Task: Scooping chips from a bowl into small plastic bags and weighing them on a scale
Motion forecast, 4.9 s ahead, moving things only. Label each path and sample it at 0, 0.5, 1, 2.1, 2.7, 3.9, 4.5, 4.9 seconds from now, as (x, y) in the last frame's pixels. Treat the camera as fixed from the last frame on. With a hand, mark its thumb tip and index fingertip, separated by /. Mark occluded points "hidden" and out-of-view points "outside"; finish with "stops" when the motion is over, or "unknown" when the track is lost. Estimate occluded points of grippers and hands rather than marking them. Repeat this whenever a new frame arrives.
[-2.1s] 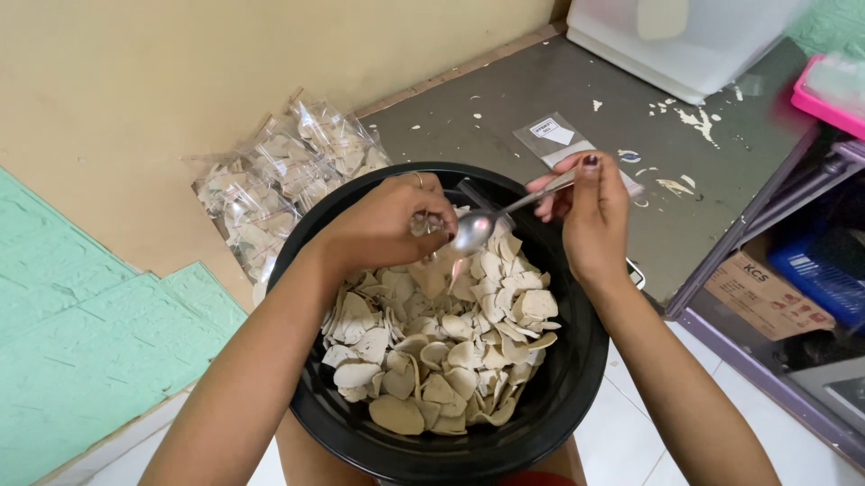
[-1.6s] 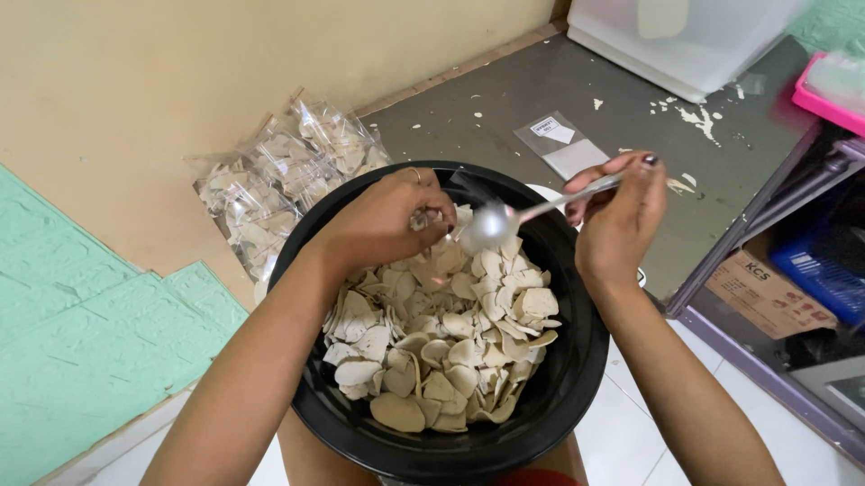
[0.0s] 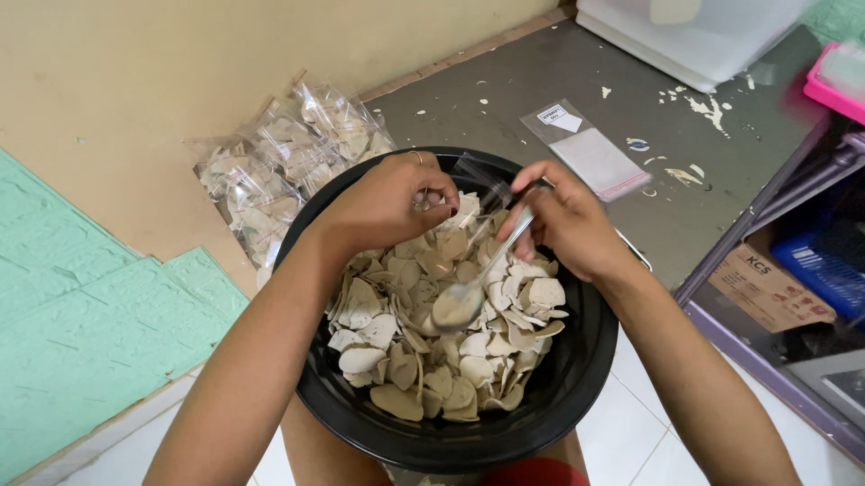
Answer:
metal spoon: (487, 271) (542, 179) (517, 188) (454, 298) (472, 293) (548, 175) (551, 170) (504, 238)
right hand: (529, 194)/(515, 181) (666, 142)/(633, 146) (577, 157)/(558, 159) (486, 253)/(469, 268) (496, 243)/(480, 239) (634, 156)/(633, 143) (657, 147)/(608, 147) (539, 171)/(521, 192)

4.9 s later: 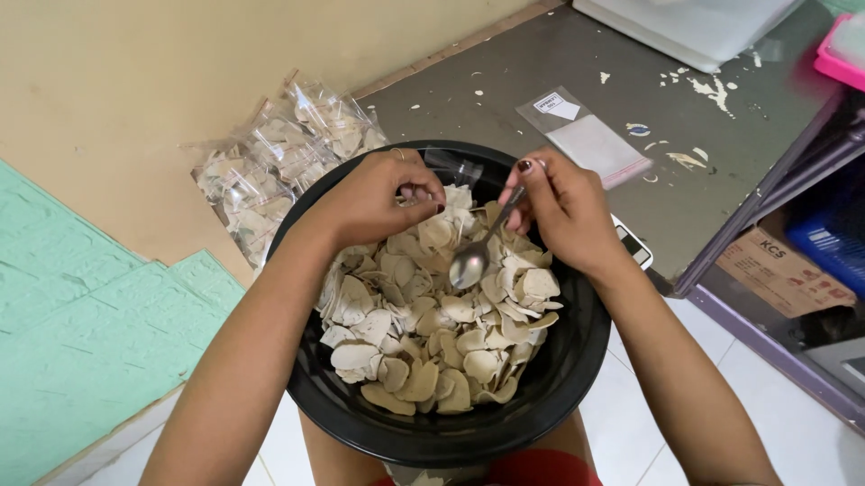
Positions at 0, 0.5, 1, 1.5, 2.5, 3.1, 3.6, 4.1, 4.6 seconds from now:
metal spoon: (493, 229) (472, 264) (478, 264) (469, 288) (485, 271) (510, 216) (529, 170) (501, 193) (546, 218)
right hand: (527, 160)/(509, 182) (490, 201)/(477, 225) (493, 194)/(480, 217) (479, 233)/(461, 252) (499, 196)/(487, 215) (574, 134)/(550, 155) (625, 129)/(587, 145) (546, 150)/(516, 166) (632, 130)/(586, 154)

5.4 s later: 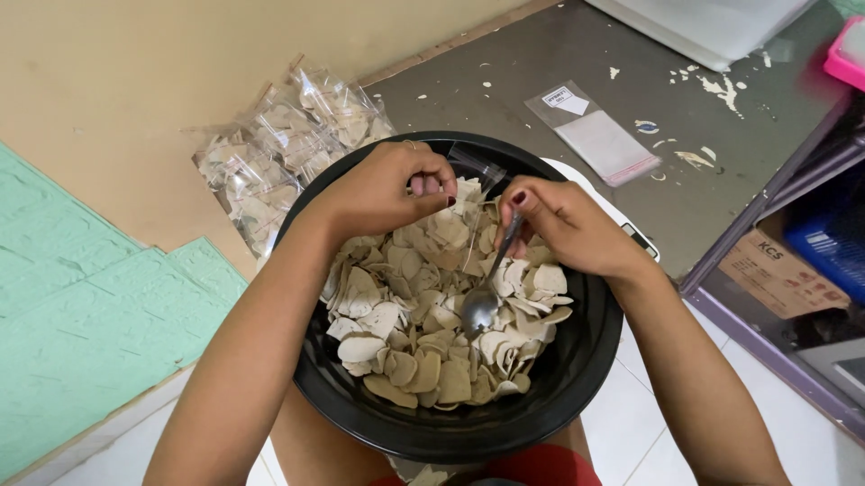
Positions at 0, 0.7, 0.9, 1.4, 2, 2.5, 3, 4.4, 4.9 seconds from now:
metal spoon: (496, 267) (503, 277) (498, 295) (503, 297) (535, 180) (536, 161) (518, 168) (517, 190) (491, 214)
left hand: (450, 202)/(446, 200) (452, 205)/(447, 201) (451, 206)/(445, 202) (447, 204)/(444, 199) (445, 201)/(445, 197) (454, 207)/(451, 201) (451, 204)/(451, 204) (585, 325)/(582, 331) unknown
right hand: (516, 188)/(501, 223) (513, 205)/(503, 232) (496, 228)/(481, 252) (504, 206)/(494, 234) (631, 126)/(600, 145) (635, 124)/(599, 139) (607, 128)/(568, 141) (554, 142)/(531, 168) (553, 150)/(529, 173)

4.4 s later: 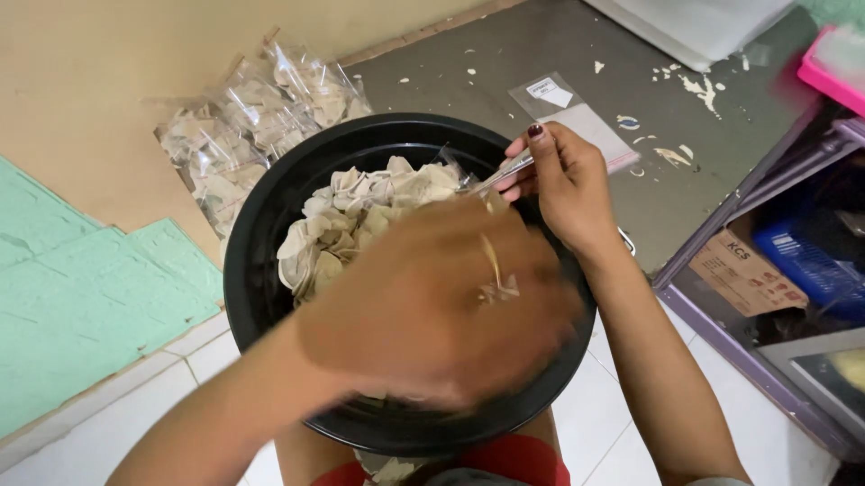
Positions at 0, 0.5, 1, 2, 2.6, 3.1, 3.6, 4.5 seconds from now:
metal spoon: (497, 177) (469, 200) (474, 197) (541, 170) (504, 233) (506, 254) (476, 287) (512, 216)
small clear plastic bag of chips: (435, 185) (435, 185) (435, 185) (434, 230) (434, 217) stops
right hand: (537, 128)/(512, 154) (534, 135)/(510, 160) (538, 129)/(510, 153) (653, 112)/(601, 129) (524, 146)/(512, 181) (505, 164)/(498, 198) (481, 209)/(469, 233) (570, 133)/(554, 142)

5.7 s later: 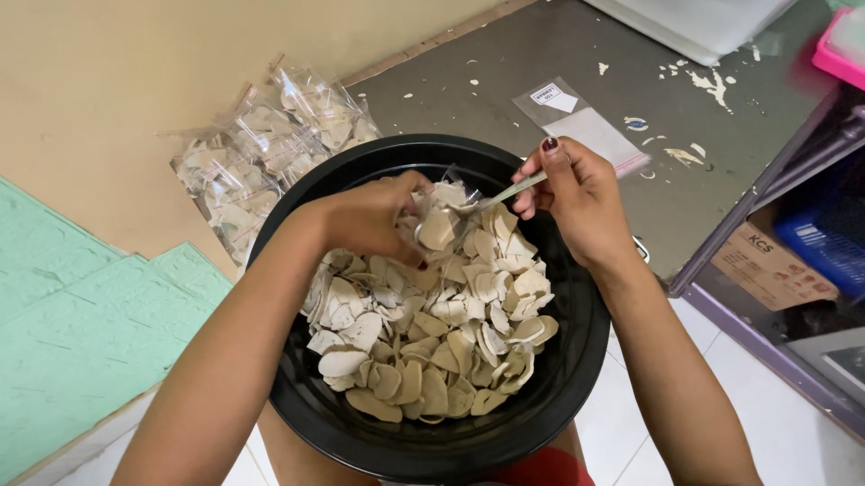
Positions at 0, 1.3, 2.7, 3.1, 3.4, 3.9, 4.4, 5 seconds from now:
metal spoon: (500, 197) (545, 137) (524, 204) (508, 202) (471, 240) (448, 294) (458, 301) (476, 294)
small clear plastic bag of chips: (439, 220) (424, 153) (436, 145) (441, 147) (438, 152) (433, 151) (437, 154) (432, 169)
left hand: (425, 267)/(429, 194) (443, 207)/(446, 138) (435, 211)/(436, 138) (434, 215)/(436, 146) (433, 209)/(426, 134) (432, 208)/(426, 132) (439, 203)/(438, 136) (433, 218)/(430, 151)
right hand: (551, 141)/(524, 168) (662, 126)/(614, 133) (608, 122)/(567, 155) (578, 131)/(545, 162) (511, 175)/(497, 196) (479, 248)/(471, 250) (484, 255)/(479, 261) (490, 235)/(482, 221)

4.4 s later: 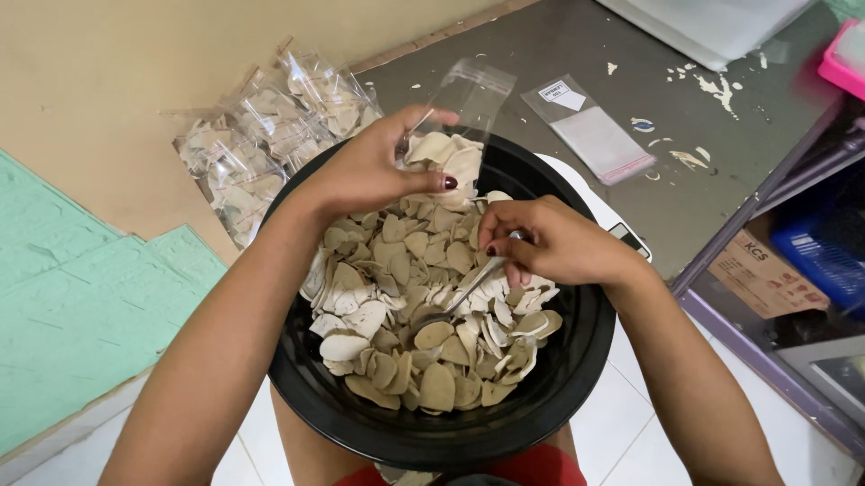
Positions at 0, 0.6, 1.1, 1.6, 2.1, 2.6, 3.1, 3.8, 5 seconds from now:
metal spoon: (465, 292) (483, 286) (521, 219) (530, 200) (534, 188) (540, 160) (609, 107) (559, 150) (503, 262)
small clear plastic bag of chips: (451, 142) (445, 157) (429, 212) (443, 239) (448, 233) (460, 218) (460, 173) (451, 159) (448, 170)
left hand: (452, 192)/(453, 125) (444, 207)/(443, 140) (406, 263)/(437, 203) (421, 281)/(465, 215) (435, 267)/(460, 203) (451, 244)/(464, 193) (457, 219)/(465, 165) (455, 209)/(466, 164) (452, 221)/(458, 157)
right hand: (493, 246)/(488, 253) (500, 227)/(492, 212) (565, 152)/(581, 143) (584, 141)/(593, 138) (600, 132)/(580, 150) (644, 123)/(589, 144) (727, 139)/(665, 126) (669, 127)/(608, 139) (514, 191)/(510, 198)

